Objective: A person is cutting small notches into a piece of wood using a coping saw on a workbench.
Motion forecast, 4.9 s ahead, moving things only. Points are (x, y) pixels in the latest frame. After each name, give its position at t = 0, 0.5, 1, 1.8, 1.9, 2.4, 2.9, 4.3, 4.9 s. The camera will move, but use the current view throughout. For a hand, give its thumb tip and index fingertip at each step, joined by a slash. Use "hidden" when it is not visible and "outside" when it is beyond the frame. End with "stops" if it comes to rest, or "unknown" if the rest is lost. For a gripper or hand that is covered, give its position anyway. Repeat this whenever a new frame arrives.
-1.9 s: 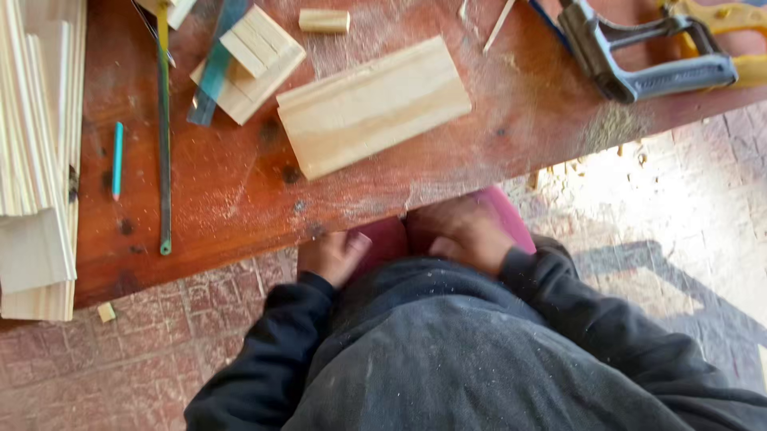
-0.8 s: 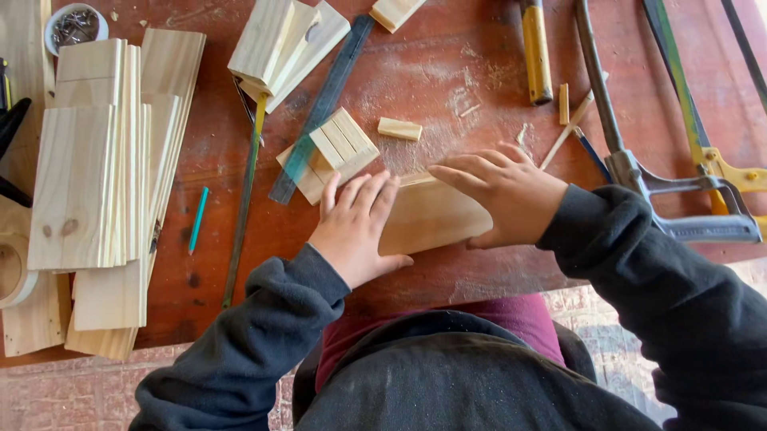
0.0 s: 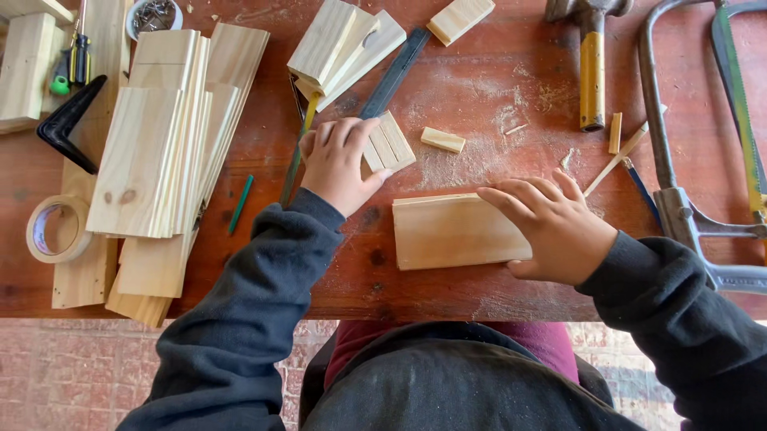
rectangular pine board: (467, 230) (489, 218) stops
small scored wood block: (386, 146) (476, 255) (499, 278) (496, 295) (500, 298) (506, 301) (503, 311) (514, 237) (511, 237)
left hand: (384, 176)/(376, 122) (470, 260)/(484, 270) (481, 274)/(486, 263) (476, 294)/(477, 284) (477, 298)/(476, 288) (490, 303)/(496, 296) (490, 312)/(495, 298) (490, 264)/(511, 198) (486, 269)/(503, 202)
right hand: (518, 273)/(485, 191) (492, 283)/(484, 237) (501, 280)/(503, 251) (499, 298)/(502, 285) (499, 301)/(500, 287) (509, 300)/(507, 295) (509, 306)/(501, 297) (592, 313)/(582, 309) (570, 323)/(563, 319)

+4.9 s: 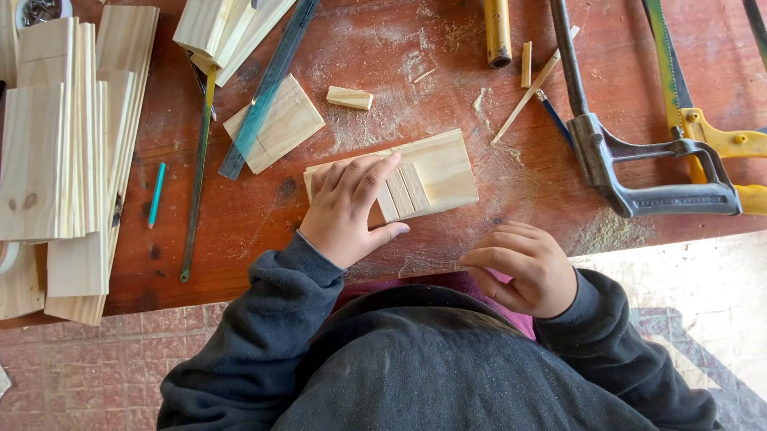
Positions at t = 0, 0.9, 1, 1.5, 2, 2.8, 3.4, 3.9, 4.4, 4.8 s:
small scored wood block: (401, 192) (464, 191) (464, 191) (464, 191) (411, 197) (392, 199) (391, 194) (430, 199) stops
grey metal hacksaw: (611, 108) (612, 83) (600, 80) (586, 86) (519, 164) (444, 202) (451, 201) (482, 202) (483, 197) (480, 176)
left hand: (403, 228)/(398, 157) (544, 232)/(532, 234) (553, 239)/(542, 237) (456, 219)/(464, 210) (406, 221)/(400, 185) (404, 214)/(396, 190) (404, 215)/(392, 181) (430, 217)/(424, 187) (438, 215)/(429, 185) (438, 214)/(432, 186)
right hand: (469, 270)/(466, 267) (606, 215)/(641, 173) (604, 212)/(633, 179) (579, 214)/(603, 194) (531, 331)/(537, 329) (465, 348)/(474, 350) (471, 344)/(480, 348) (503, 349)/(504, 350) (495, 338)/(497, 338) (487, 300)/(487, 311)

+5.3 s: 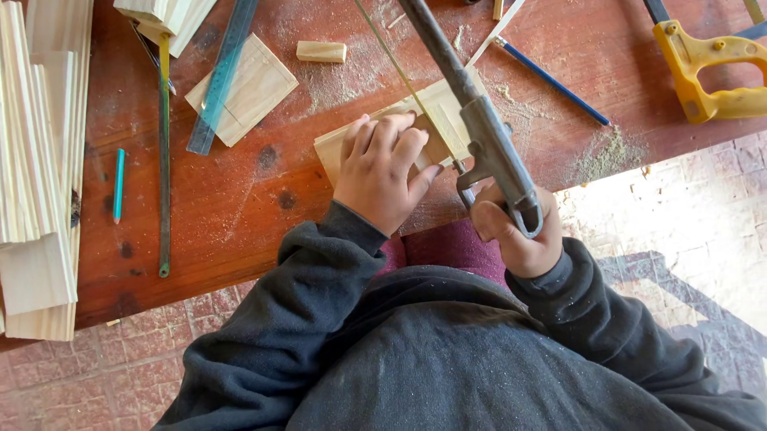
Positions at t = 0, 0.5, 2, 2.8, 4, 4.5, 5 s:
rectangular pine board: (407, 129) (407, 129) (408, 146) (428, 167) (431, 180) stops
small scored wood block: (427, 139) (430, 143) (434, 150) (450, 167) (464, 184) stops
grey metal hacksaw: (470, 102) (512, 166) (499, 166) (513, 166) (540, 203) (547, 217) (541, 224)
left hand: (437, 167)/(420, 139) (433, 167)/(425, 140) (437, 173)/(432, 149) (459, 198)/(437, 128) (466, 200)/(456, 184) stops
right hand: (479, 206)/(484, 233) (537, 295)/(532, 314) (512, 287)/(511, 312) (540, 320)/(535, 334) (539, 287)/(527, 307) (547, 303)/(536, 321) (543, 311)/(533, 331)

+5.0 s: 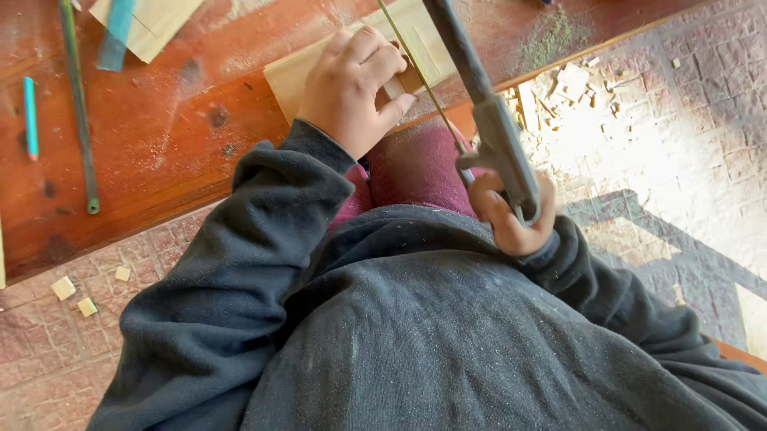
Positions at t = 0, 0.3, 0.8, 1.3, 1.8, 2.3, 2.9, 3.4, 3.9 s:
grey metal hacksaw: (482, 96) (473, 74) (479, 85) (484, 98) (491, 113) (497, 118) (489, 110) (487, 73) outside
left hand: (412, 98)/(397, 75) (411, 94)/(395, 70) (415, 94)/(398, 70) (414, 92)/(398, 67) (411, 94)/(396, 72) (413, 97)/(401, 75) (414, 96)/(401, 72) (416, 101)/(403, 78) (409, 92)/(395, 49)
right hand: (490, 189)/(484, 216) (485, 171)/(476, 205) (481, 169)/(479, 196) (487, 189)/(484, 202) (498, 213)/(496, 228) (510, 219)/(515, 232) (484, 200)/(476, 208) (484, 172)/(475, 202) (461, 164)/(459, 188)

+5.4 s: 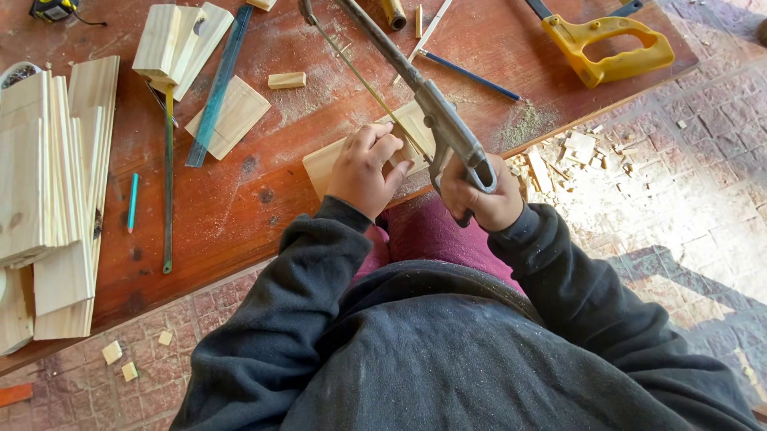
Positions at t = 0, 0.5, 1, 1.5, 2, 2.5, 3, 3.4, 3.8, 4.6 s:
grey metal hacksaw: (407, 74) (408, 77) (423, 97) (443, 129) (414, 97) (446, 153) (427, 104) (426, 120) (431, 128) (449, 135)
right hand: (442, 186)/(451, 201) (425, 175)/(438, 202) (451, 206)/(459, 229) (483, 257)/(488, 274) (446, 206)/(454, 226) (501, 285)/(505, 299) (455, 205)/(465, 227) (445, 215)/(455, 232) (445, 202)/(454, 217) (455, 213)/(459, 231)

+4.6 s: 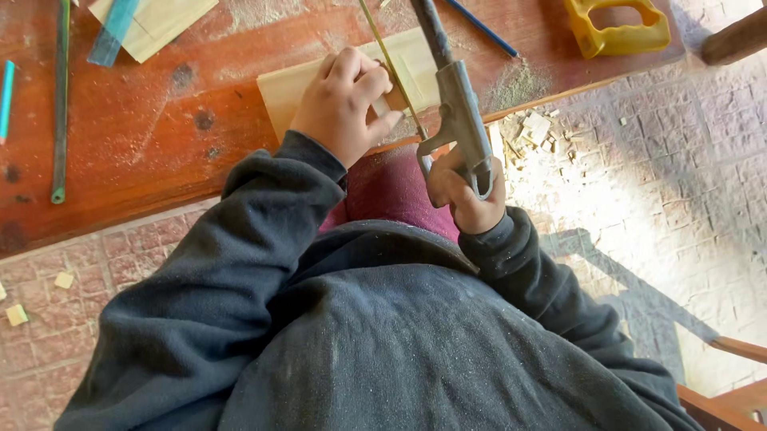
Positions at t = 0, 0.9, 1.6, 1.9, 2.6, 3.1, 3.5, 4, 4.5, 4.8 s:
grey metal hacksaw: (453, 78) (449, 74) (444, 79) (475, 136) (476, 132) (474, 116) (454, 71) (472, 120) (474, 133) (448, 76)
right hand: (445, 171)/(443, 193) (440, 172)/(441, 194) (439, 176)/(436, 198) (477, 249)/(477, 259) (481, 247)/(480, 258) (463, 208)/(464, 228) (442, 164)/(446, 188) (463, 220)/(466, 233) (472, 247)/(470, 256) (438, 172)/(436, 189)

